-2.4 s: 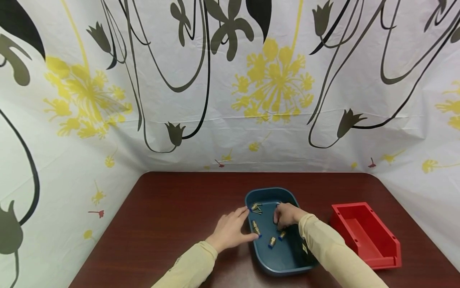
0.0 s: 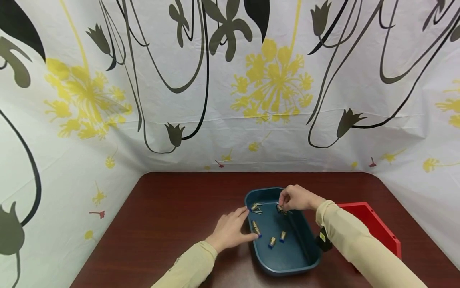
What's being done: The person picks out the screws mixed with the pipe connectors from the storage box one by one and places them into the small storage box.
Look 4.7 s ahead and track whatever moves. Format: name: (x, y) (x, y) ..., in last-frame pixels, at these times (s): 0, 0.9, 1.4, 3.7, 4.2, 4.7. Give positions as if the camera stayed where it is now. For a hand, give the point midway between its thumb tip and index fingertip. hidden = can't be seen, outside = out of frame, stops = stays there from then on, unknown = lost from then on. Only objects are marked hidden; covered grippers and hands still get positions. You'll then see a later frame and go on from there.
small silver screw: (281, 208) (312, 200) (331, 201) hidden hidden hidden
right hand: (287, 207) (315, 200) (333, 200) (354, 231) unknown

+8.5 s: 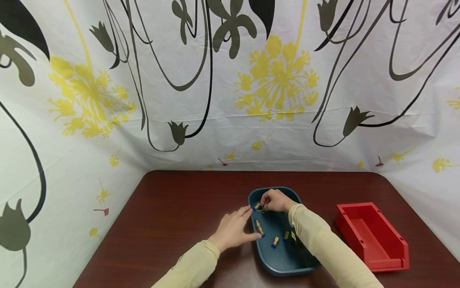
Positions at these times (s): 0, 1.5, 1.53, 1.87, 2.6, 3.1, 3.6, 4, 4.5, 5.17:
small silver screw: (262, 210) hidden hidden (262, 209) (265, 203) (275, 199) (286, 198) (295, 197) (306, 197) (326, 197)
right hand: (268, 207) (266, 214) (266, 214) (267, 211) (274, 204) (281, 202) (291, 200) (300, 199) (311, 199) (331, 200)

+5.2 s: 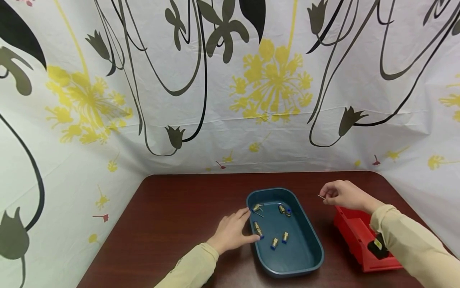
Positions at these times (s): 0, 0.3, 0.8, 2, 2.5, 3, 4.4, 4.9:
small silver screw: (321, 197) (332, 199) (346, 206) hidden hidden hidden hidden hidden
right hand: (327, 199) (338, 202) (352, 209) (357, 230) unknown

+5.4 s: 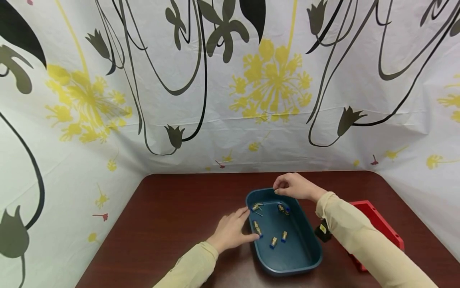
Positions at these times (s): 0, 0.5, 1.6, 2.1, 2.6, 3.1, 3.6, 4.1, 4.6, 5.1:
small silver screw: (259, 214) (259, 214) hidden hidden hidden hidden (258, 213) (262, 207) (270, 200) (278, 198)
right hand: (279, 192) (267, 199) (264, 211) (262, 214) (261, 216) (261, 217) (262, 215) (268, 207) (275, 202) (285, 199)

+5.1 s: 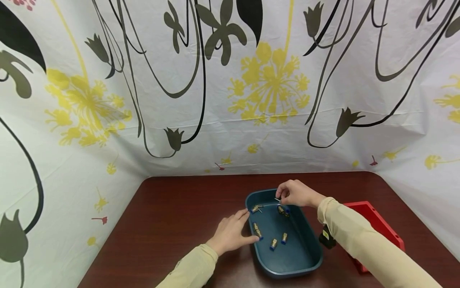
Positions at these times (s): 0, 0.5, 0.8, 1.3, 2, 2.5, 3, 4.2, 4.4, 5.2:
small silver screw: (277, 199) (291, 196) (300, 195) (317, 194) (339, 197) (352, 205) (352, 215) hidden hidden hidden
right hand: (284, 200) (298, 197) (306, 196) (323, 195) (347, 198) (357, 207) (357, 217) (355, 231) unknown

